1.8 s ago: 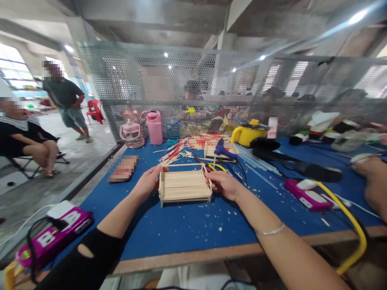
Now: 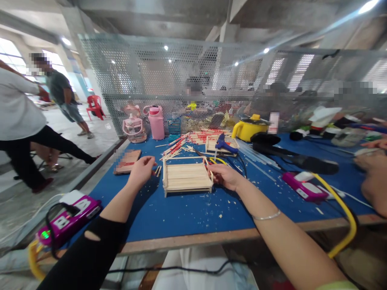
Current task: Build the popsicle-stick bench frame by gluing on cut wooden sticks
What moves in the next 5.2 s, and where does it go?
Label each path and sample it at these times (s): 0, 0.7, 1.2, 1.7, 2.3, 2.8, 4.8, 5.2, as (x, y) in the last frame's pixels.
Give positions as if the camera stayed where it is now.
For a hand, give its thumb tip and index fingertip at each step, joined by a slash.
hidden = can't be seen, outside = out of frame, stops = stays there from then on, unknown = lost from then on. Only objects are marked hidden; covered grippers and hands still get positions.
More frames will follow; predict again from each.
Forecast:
left hand: (157, 158)/(157, 159) (166, 158)/(165, 167) stops

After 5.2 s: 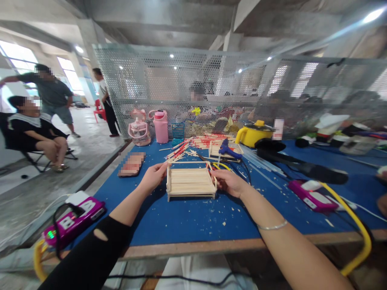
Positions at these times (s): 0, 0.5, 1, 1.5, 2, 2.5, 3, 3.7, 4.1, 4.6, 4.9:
left hand: (170, 162)/(170, 170) (170, 161)/(171, 169) (170, 162)/(172, 167) (167, 158)/(170, 167) (168, 169)/(166, 175) (174, 168)/(172, 169) (176, 172)/(174, 169) stops
right hand: (210, 172)/(214, 179) (210, 172)/(214, 180) (210, 172)/(214, 179) (218, 161)/(221, 173) (214, 166)/(221, 173) (211, 169)/(216, 179) (212, 172)/(218, 181) stops

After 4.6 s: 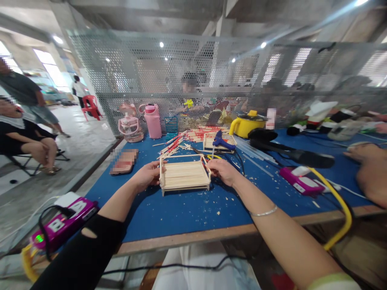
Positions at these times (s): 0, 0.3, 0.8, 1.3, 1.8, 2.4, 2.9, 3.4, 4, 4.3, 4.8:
wooden stick bench frame: (184, 176) (185, 175) (187, 174) (184, 173) (184, 173) (183, 173) (183, 172) (184, 176) (189, 165) stops
left hand: (169, 168)/(168, 163) (169, 169)/(169, 163) (167, 172)/(162, 163) (213, 189)/(208, 175) (216, 194)/(212, 176) (217, 195)/(212, 176) (216, 196)/(211, 173) (192, 197)/(189, 193) (184, 171)/(184, 169) (169, 153)/(168, 153) (169, 163)/(170, 164)
right hand: (205, 165)/(211, 171) (205, 165)/(210, 171) (210, 156)/(213, 159) (233, 139)/(230, 140) (216, 171)/(211, 170) (213, 173)/(207, 171) (219, 172)/(219, 161) (212, 168)/(201, 152) (219, 186)/(208, 166) (219, 157)/(218, 152) (202, 140)/(198, 136)

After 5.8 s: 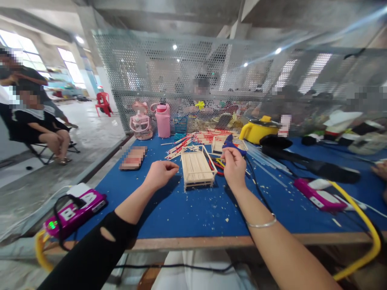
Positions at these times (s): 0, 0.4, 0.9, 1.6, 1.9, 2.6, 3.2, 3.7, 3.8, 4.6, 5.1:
left hand: (177, 170)/(178, 171) (174, 169)/(179, 167) (182, 175)/(184, 178) (176, 171)/(180, 177) (179, 173)/(180, 175) (197, 218)/(185, 226) (188, 190)/(186, 188) (178, 165)/(178, 162) (183, 174)/(181, 170) (188, 179)/(188, 181) (188, 179)/(187, 181)
right hand: (226, 151)/(222, 151) (235, 154)/(235, 147) (208, 167)/(202, 171) (197, 177)/(192, 171) (198, 176)/(194, 175) (194, 224)/(197, 227) (214, 203)/(209, 209) (199, 175)/(193, 169) (199, 175)/(193, 172) (196, 174)/(192, 175) (196, 175)/(192, 176)

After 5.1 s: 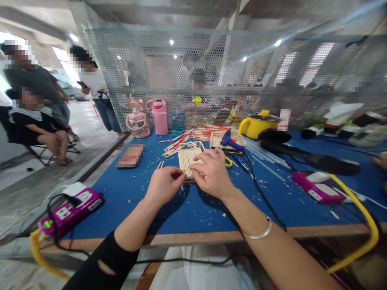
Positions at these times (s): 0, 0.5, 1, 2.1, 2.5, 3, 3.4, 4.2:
wooden stick bench frame: (192, 161) (192, 162) (196, 165) (196, 165) (196, 165) (197, 165) (197, 168) (186, 177)
left hand: (185, 174)/(185, 177) (184, 174)/(183, 173) (176, 168)/(178, 163) (183, 139)/(182, 133) (174, 154)/(170, 156) (186, 154)/(179, 155) (183, 159)/(174, 153) (172, 188)/(166, 177)
right hand: (193, 170)/(189, 171) (197, 166)/(192, 158) (235, 142)/(229, 143) (234, 142)/(228, 144) (231, 143)/(225, 145) (228, 144)/(223, 147) (232, 143)/(225, 147) (218, 199)/(219, 191)

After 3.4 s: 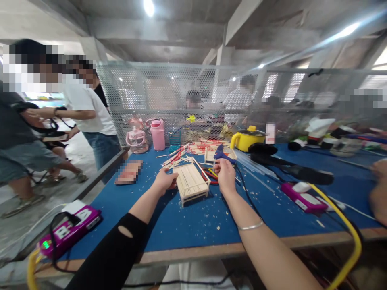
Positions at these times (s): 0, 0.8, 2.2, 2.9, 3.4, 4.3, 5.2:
wooden stick bench frame: (192, 181) (181, 191) (183, 182) stops
red and yellow handled scissors: (211, 174) (211, 174) (211, 174) (211, 174) (213, 172) (239, 184) (233, 192)
blue hot glue gun: (221, 154) (221, 154) (221, 154) (219, 153) (227, 146) (222, 148) (222, 152)
left hand: (179, 174)/(170, 168) (169, 202)/(163, 191) (176, 211)/(175, 214) (201, 218)/(202, 215) (219, 184)/(219, 178) (243, 202)/(245, 200) (131, 155)/(136, 154)
right hand: (221, 158)/(216, 161) (212, 211)/(212, 204) (220, 178)/(217, 175) (217, 166)/(218, 165) (232, 152)/(231, 147) (226, 155)/(225, 149) (215, 158)/(212, 155)

